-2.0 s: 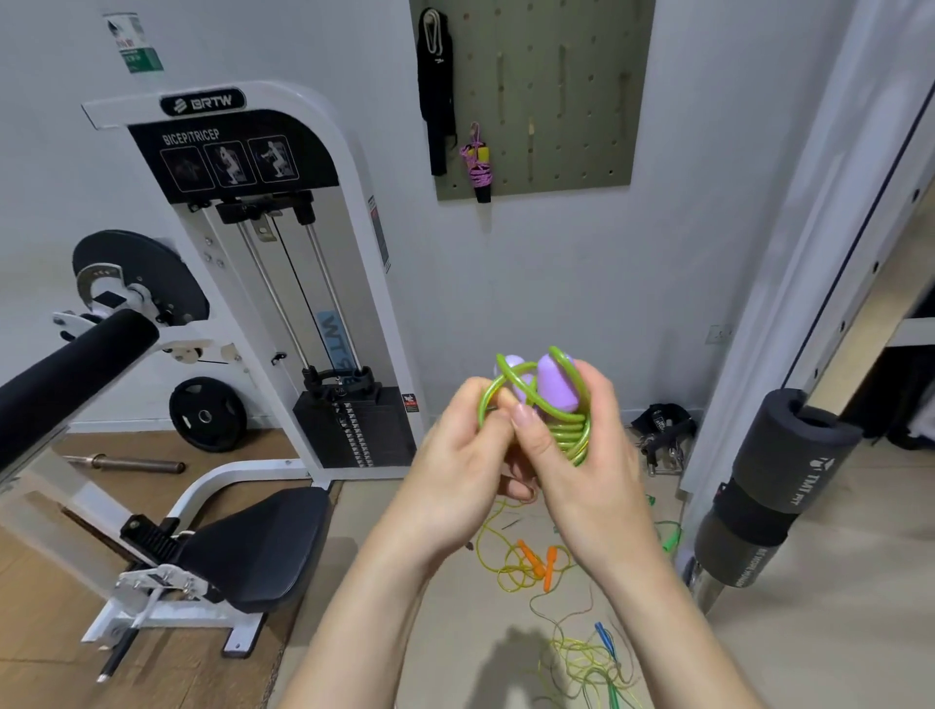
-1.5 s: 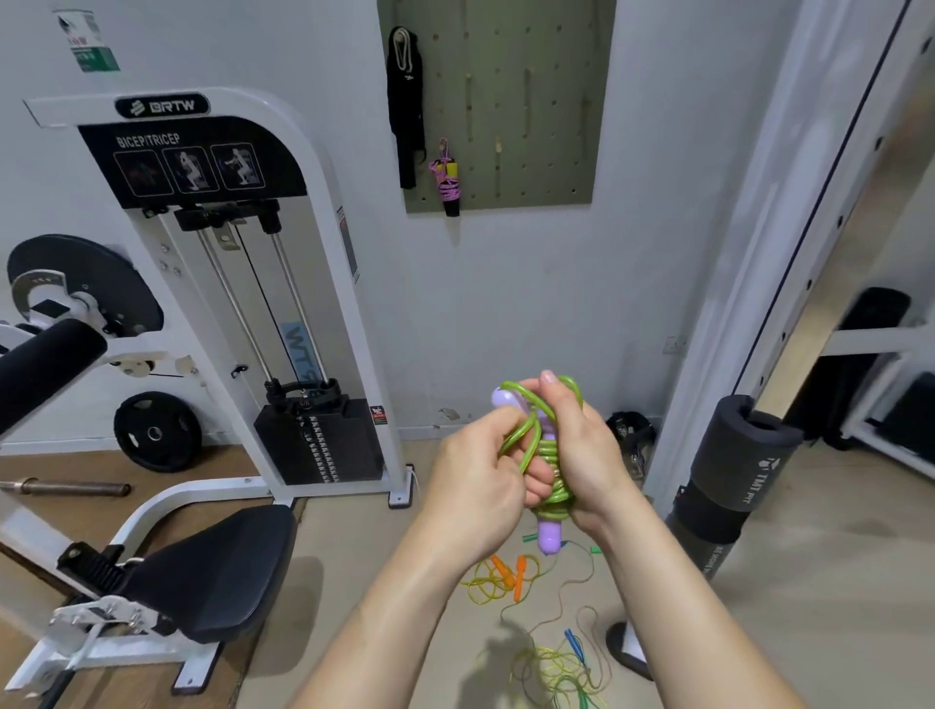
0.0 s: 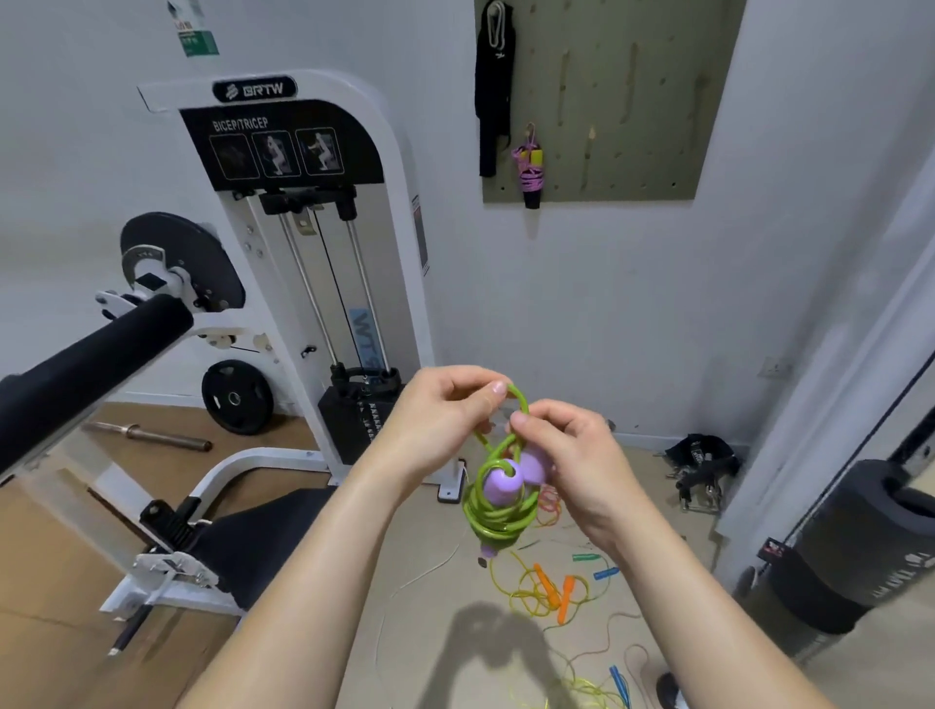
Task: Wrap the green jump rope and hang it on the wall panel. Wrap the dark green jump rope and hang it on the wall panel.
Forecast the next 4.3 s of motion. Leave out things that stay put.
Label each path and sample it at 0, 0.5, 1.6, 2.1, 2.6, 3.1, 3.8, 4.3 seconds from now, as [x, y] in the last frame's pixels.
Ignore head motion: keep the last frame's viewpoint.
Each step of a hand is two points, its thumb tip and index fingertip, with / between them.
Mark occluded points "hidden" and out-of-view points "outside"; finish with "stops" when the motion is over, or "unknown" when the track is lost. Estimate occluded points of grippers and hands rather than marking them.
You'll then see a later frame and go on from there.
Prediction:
lime green jump rope with purple handles: [503, 494] [456, 346] [533, 194] [559, 114] [573, 115] [571, 114] [564, 100] [564, 100]
left hand: [500, 382]/[516, 390] [416, 286]/[428, 266] [521, 115]/[531, 128] [541, 42]/[546, 41] [553, 62]/[563, 48] [547, 49]/[552, 41] [557, 92]/[564, 86] [585, 277]/[595, 277]
right hand: [509, 418]/[509, 433] [430, 256]/[430, 265] [536, 125]/[526, 135] [553, 54]/[552, 56] [571, 68]/[571, 63] [560, 66]/[566, 55] [580, 122]/[573, 120] [624, 267]/[616, 266]

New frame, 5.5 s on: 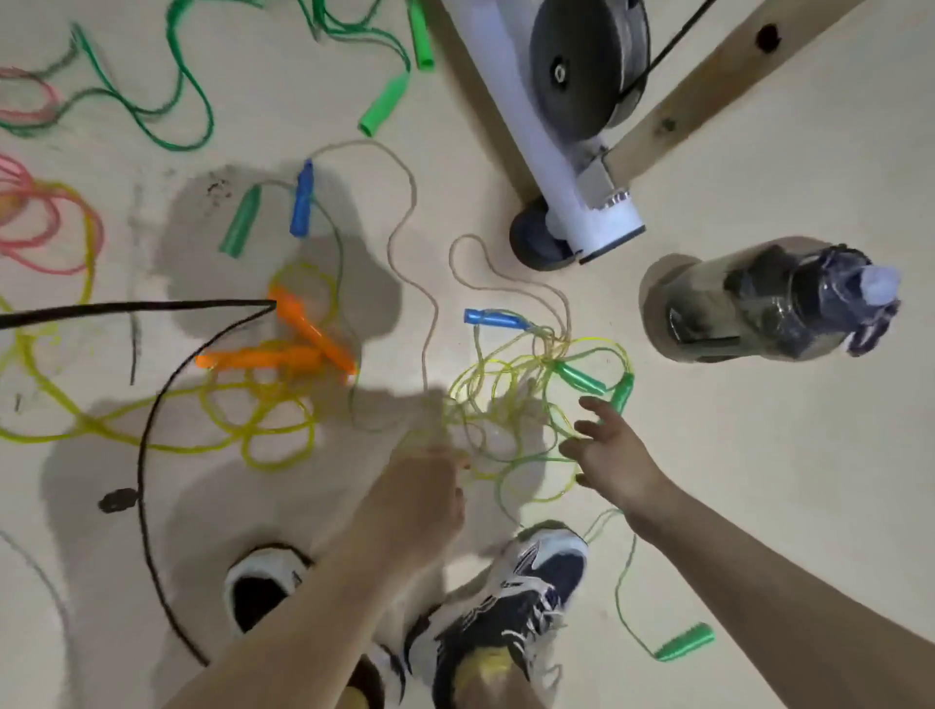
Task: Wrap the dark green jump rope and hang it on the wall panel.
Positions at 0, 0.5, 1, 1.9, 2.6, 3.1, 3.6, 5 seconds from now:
dark green jump rope with translucent handles: [573, 383] [552, 383] hidden hidden hidden hidden hidden hidden
left hand: [449, 472]/[470, 446] [562, 472]/[561, 440] unknown
right hand: [562, 441]/[574, 399] [523, 392]/[502, 401] unknown

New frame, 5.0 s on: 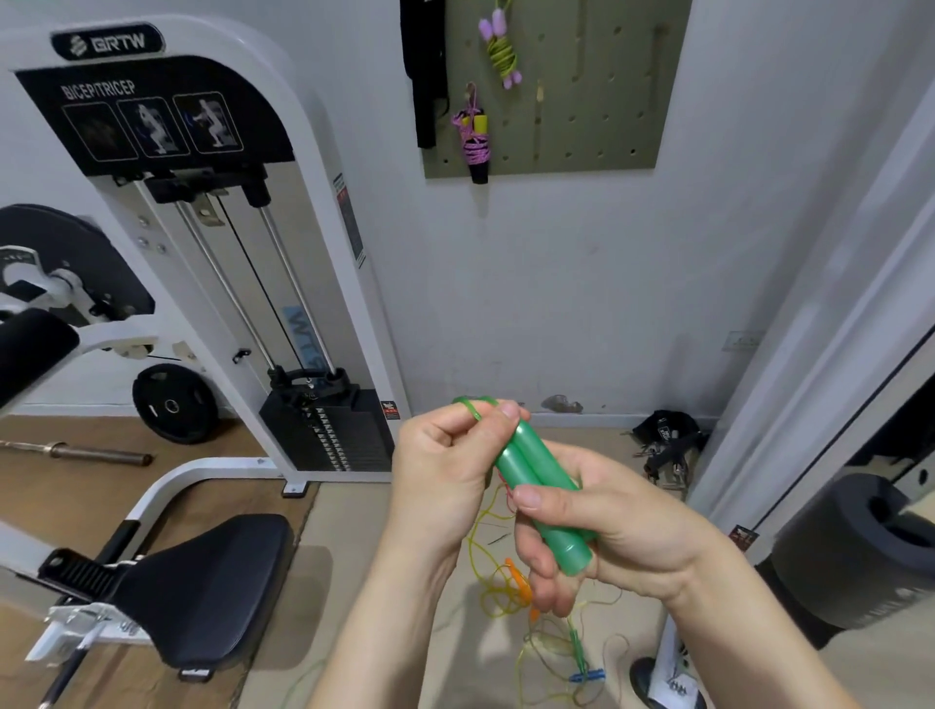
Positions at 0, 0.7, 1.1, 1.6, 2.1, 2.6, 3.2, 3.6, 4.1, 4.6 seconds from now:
dark green jump rope with translucent handles: [541, 490] [552, 428] [579, 405] [496, 401] [506, 500] [580, 331] [534, 437] [514, 464] [543, 366] [522, 387]
left hand: [514, 405]/[528, 422] [517, 353]/[574, 385] [540, 437]/[552, 435] [493, 485]/[537, 482] [546, 489]/[509, 473] [541, 399]/[539, 373] [500, 444]/[488, 440] [534, 441]/[525, 434] [549, 374]/[546, 410] [509, 437]/[503, 447]
right hand: [504, 501]/[490, 483] [541, 435]/[517, 464] [558, 432]/[577, 441] [523, 453]/[531, 429] [535, 539]/[532, 489] [563, 362]/[570, 344] [510, 474]/[539, 422] [482, 500]/[521, 453] [535, 356]/[555, 364] [523, 360]/[553, 379]

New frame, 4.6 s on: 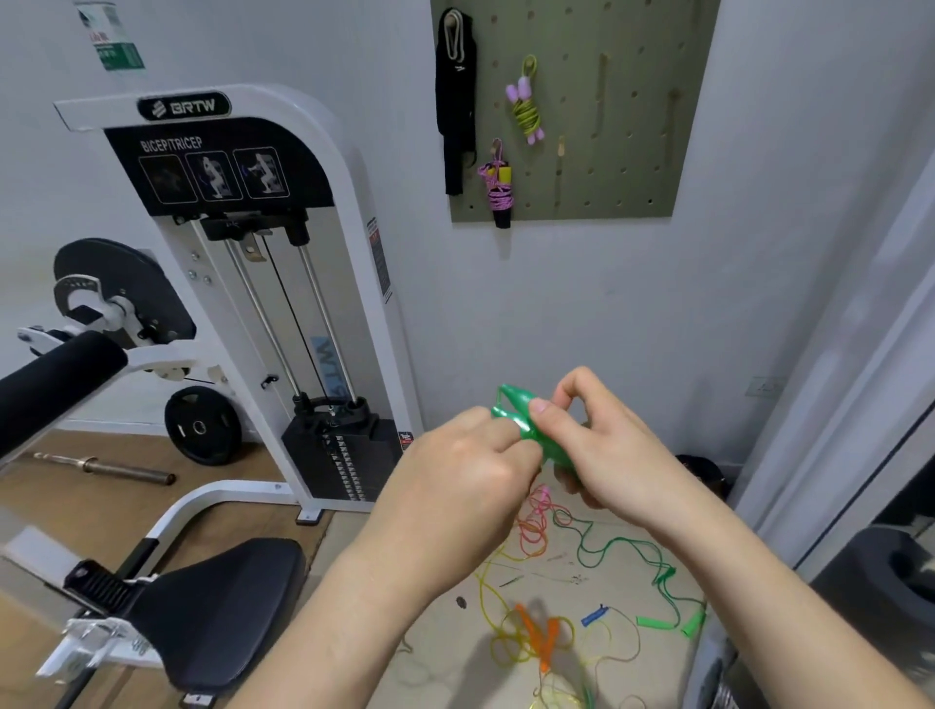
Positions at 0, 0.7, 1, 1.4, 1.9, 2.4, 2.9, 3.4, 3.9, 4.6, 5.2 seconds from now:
dark green jump rope with translucent handles: [529, 421] [521, 495] [516, 490] [519, 472] [519, 433] [496, 408] [526, 404] [496, 486] [487, 420] [504, 447] [481, 510]
left hand: [516, 468]/[510, 476] [536, 461]/[519, 445] [531, 426]/[520, 446] [527, 420]/[507, 450] [523, 439]/[523, 463] [504, 431]/[505, 489] [497, 451]/[504, 474] [483, 436]/[475, 441] [482, 425]/[506, 435] [493, 474]/[472, 467] [510, 445]/[500, 478]
right hand: [530, 396]/[558, 415] [506, 387]/[521, 491] [512, 375]/[530, 445] [536, 367]/[538, 428] [574, 358]/[558, 411] [515, 377]/[541, 407] [528, 428]/[558, 421] [517, 474]/[505, 453] [531, 438]/[512, 396] [491, 455]/[484, 431] [518, 478]/[496, 438]

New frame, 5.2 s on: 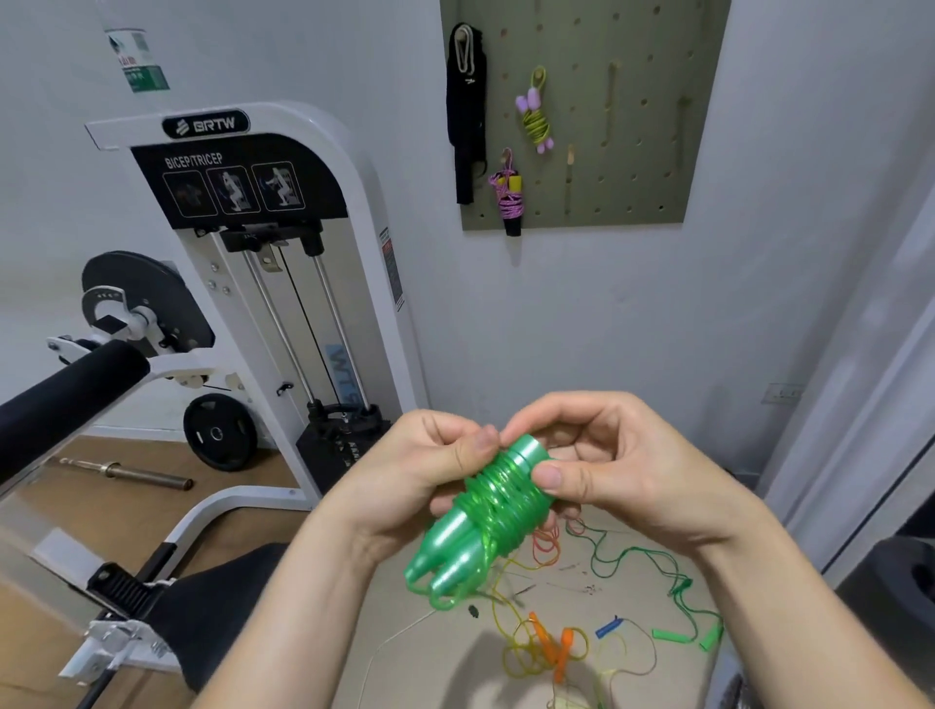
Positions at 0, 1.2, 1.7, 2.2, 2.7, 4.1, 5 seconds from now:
dark green jump rope with translucent handles: [489, 515] [468, 534] [501, 412] [498, 463] [477, 471] [457, 521] [462, 488]
left hand: [518, 451]/[508, 484] [479, 472]/[484, 464] [480, 470]/[504, 493] [478, 472]/[458, 472] [489, 426]/[488, 439] [471, 477]/[464, 467] [473, 496]/[479, 470]
right hand: [525, 483]/[504, 444] [501, 493]/[481, 472] [523, 416]/[535, 403] [510, 461]/[499, 441] [527, 459]/[504, 425] [495, 513]/[494, 471] [491, 475]/[497, 432]

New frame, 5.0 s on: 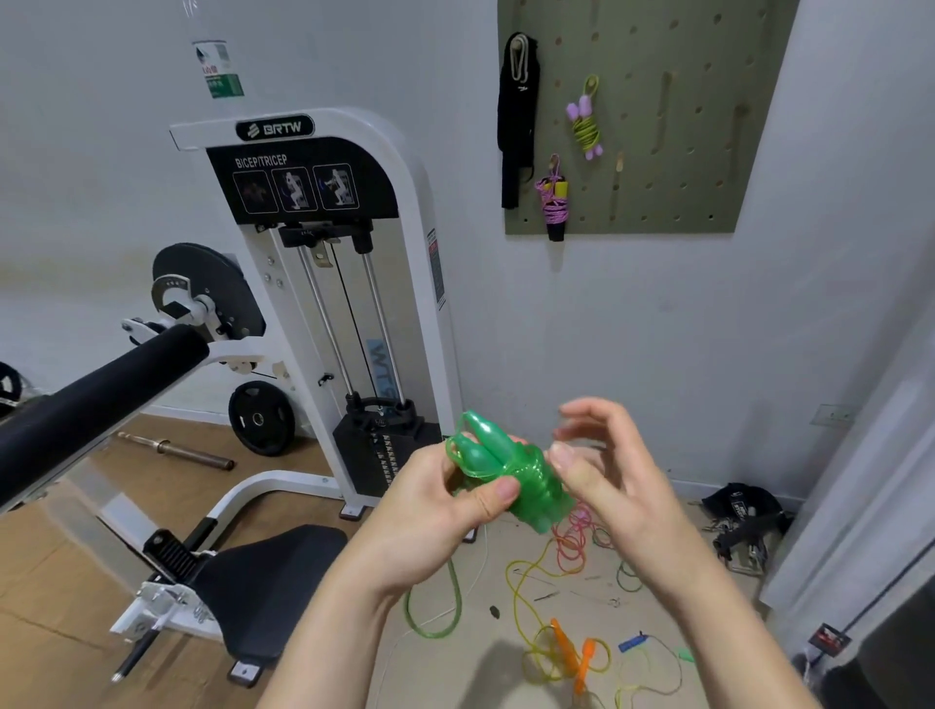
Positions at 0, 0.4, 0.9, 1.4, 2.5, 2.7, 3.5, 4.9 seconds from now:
dark green jump rope with translucent handles: [514, 471] [518, 452] [537, 468] [536, 507] [589, 489] [585, 500] [556, 464] [512, 426]
left hand: [525, 479]/[530, 456] [540, 477]/[533, 459] [504, 478]/[503, 487] [509, 502]/[503, 505] [564, 478]/[551, 421] [551, 476]/[543, 388] [524, 414]/[536, 387] [491, 403]/[493, 397]
right hand: [547, 458]/[548, 421] [509, 443]/[486, 421] [518, 493]/[529, 471] [512, 496]/[555, 511] [545, 439]/[520, 498] [529, 448]/[504, 505] [528, 423]/[501, 457] [521, 424]/[519, 420]

